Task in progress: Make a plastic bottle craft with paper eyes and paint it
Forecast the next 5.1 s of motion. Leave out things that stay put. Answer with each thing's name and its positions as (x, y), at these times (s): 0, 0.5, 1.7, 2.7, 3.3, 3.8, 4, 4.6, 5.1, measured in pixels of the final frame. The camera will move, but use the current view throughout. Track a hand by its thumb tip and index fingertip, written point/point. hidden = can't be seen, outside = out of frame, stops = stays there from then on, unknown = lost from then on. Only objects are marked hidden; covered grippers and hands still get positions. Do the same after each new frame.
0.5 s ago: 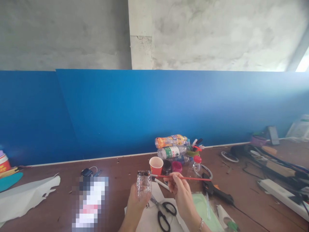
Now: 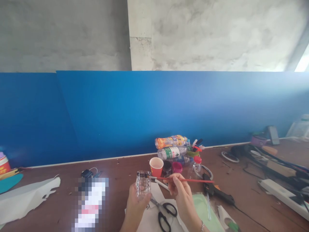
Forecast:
left hand: (150, 191)/(142, 186) (150, 191)/(141, 183) (150, 193)/(144, 187) (150, 192)/(146, 184) (150, 190)/(149, 183) (145, 192)/(147, 184) (144, 192)/(147, 185) (145, 187)/(137, 182) (144, 190)/(145, 183)
right hand: (174, 176)/(172, 181) (173, 175)/(171, 182) (175, 175)/(172, 179) (176, 174)/(173, 178) (176, 174)/(174, 178) (177, 173)/(175, 177) (178, 173)/(176, 176) (179, 172)/(176, 174) (178, 172)/(177, 174)

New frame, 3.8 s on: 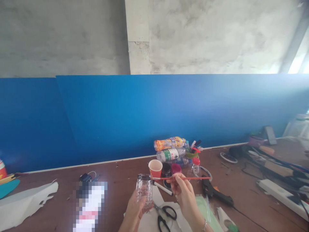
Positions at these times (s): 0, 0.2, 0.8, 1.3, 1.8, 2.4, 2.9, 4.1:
clear ribbed cut plastic bottle: (144, 189) (144, 190) (138, 185) (145, 189) stops
left hand: (144, 195)/(146, 187) (143, 195)/(147, 188) (144, 191)/(136, 185) (143, 193)/(145, 186) stops

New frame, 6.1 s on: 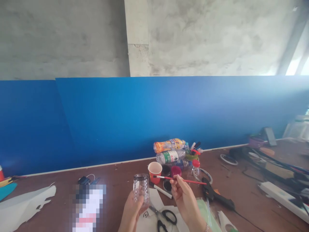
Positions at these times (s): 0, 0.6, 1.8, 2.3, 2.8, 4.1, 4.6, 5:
red-handled paintbrush: (180, 180) (183, 187) (182, 187) (183, 186) (184, 184) (180, 181) (177, 184) (178, 183)
left hand: (142, 193)/(142, 188) (146, 198)/(138, 193) (147, 199)/(138, 192) (148, 199)/(140, 193) (148, 198)/(142, 194) (137, 195)/(145, 190) (143, 197)/(146, 189) (143, 198)/(147, 188)
right hand: (176, 177)/(175, 179) (173, 182)/(171, 186) (172, 182)/(170, 187) (174, 181)/(171, 185) (175, 180)/(173, 184) (176, 178)/(176, 179) (172, 180)/(170, 183) (172, 180)/(171, 182)

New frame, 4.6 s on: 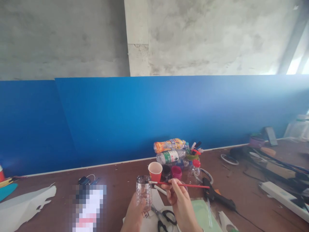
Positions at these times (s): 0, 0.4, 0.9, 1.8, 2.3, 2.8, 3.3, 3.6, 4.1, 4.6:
red-handled paintbrush: (177, 184) (178, 184) (177, 183) (177, 182) (193, 173) (183, 167) (193, 167) (195, 169) (192, 167) (183, 165)
right hand: (172, 181)/(170, 184) (173, 180)/(171, 182) (173, 180)/(171, 182) (174, 178)/(173, 181) (178, 170)/(177, 172) (175, 167)/(174, 171) (180, 166)/(179, 170) (184, 165)/(182, 169) (180, 166)/(180, 170) (175, 166)/(175, 169)

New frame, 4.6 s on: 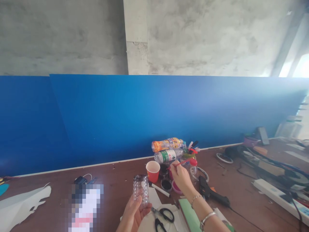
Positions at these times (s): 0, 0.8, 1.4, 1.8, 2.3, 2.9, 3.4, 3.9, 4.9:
clear ribbed cut plastic bottle: (141, 191) (141, 191) (141, 191) (143, 192) (145, 193) (144, 193) (145, 192) (144, 193) (145, 197)
red-handled paintbrush: (180, 164) (180, 161) (195, 167) (176, 177) stops
left hand: (141, 194)/(142, 188) (139, 194)/(142, 189) (138, 194)/(143, 191) (144, 195)/(144, 190) (146, 198)/(145, 192) (146, 198)/(146, 193) (146, 199)/(146, 192) (144, 199)/(146, 192) (138, 202)/(148, 197)
right hand: (173, 165)/(172, 168) (171, 165)/(172, 168) (182, 163)/(182, 167) (175, 174)/(173, 176) (173, 176)/(171, 180) (173, 177)/(171, 183) (172, 177)/(170, 182) (174, 176)/(171, 181) (174, 175)/(173, 178)

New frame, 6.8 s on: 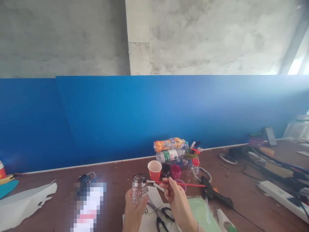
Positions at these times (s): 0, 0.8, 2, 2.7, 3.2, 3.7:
clear ribbed cut plastic bottle: (140, 189) (140, 189) (143, 191) (145, 191) (146, 193) (146, 194)
left hand: (145, 193)/(136, 189) (146, 195)/(137, 190) (148, 196)/(141, 190) (147, 198)/(145, 190) (145, 201)/(146, 192) (143, 203)/(148, 192)
right hand: (169, 178)/(163, 180) (167, 179)/(162, 180) (171, 178)/(167, 179) (172, 176)/(169, 178) (173, 175)/(171, 177) (174, 175)/(173, 177)

